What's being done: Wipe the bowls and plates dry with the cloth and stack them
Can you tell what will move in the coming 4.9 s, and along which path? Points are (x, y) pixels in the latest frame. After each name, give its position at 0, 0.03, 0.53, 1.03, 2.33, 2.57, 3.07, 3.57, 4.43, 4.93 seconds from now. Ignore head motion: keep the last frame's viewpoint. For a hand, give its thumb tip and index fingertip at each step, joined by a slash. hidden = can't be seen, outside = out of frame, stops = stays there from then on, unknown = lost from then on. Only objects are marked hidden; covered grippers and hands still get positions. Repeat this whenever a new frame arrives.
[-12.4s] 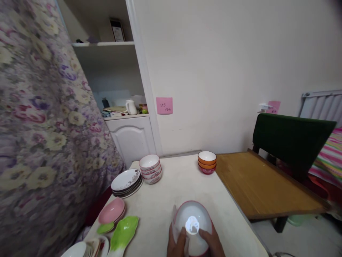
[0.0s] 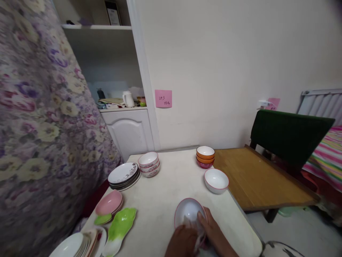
white bowl with pink rim: (191, 218) (190, 218) (191, 216) (190, 215) (187, 220) (185, 224) (187, 221) stops
thin white cloth: (194, 231) (190, 229) (197, 224) (195, 220) (173, 230) (172, 210) (173, 208) stops
left hand: (197, 246)/(199, 236) (195, 246)/(198, 239) (204, 254)/(201, 220) (205, 249)/(200, 214) (180, 222)/(178, 215) (178, 219)/(176, 206) (180, 220)/(178, 204) unknown
right hand: (198, 213)/(196, 210) (198, 212)/(195, 211) (200, 210)/(197, 214) (199, 211)/(198, 212) (197, 223)/(199, 210) (194, 228)/(192, 214) (195, 238)/(193, 212) (197, 235)/(195, 212) (195, 227)/(198, 207) (197, 228)/(199, 207)

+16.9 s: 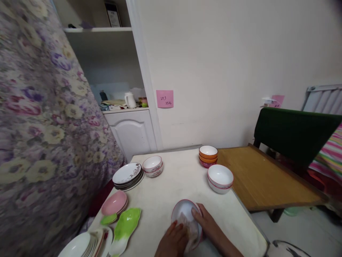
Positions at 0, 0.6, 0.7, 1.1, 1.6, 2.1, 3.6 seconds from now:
white bowl with pink rim: (186, 220) (187, 218) (188, 218) (189, 214) (189, 216) (197, 207) (186, 229)
thin white cloth: (189, 228) (198, 234) (202, 234) (193, 224) (194, 223) (175, 215) (173, 212)
left hand: (187, 243)/(194, 237) (198, 244)/(198, 230) (208, 249)/(203, 224) (204, 249)/(196, 222) (204, 248)/(195, 223) (174, 217)/(177, 210) (178, 222)/(177, 209)
right hand: (194, 209)/(192, 207) (196, 211)/(195, 206) (199, 209)/(194, 212) (198, 206)/(195, 211) (199, 206)/(196, 212) (207, 202)/(203, 201) unknown

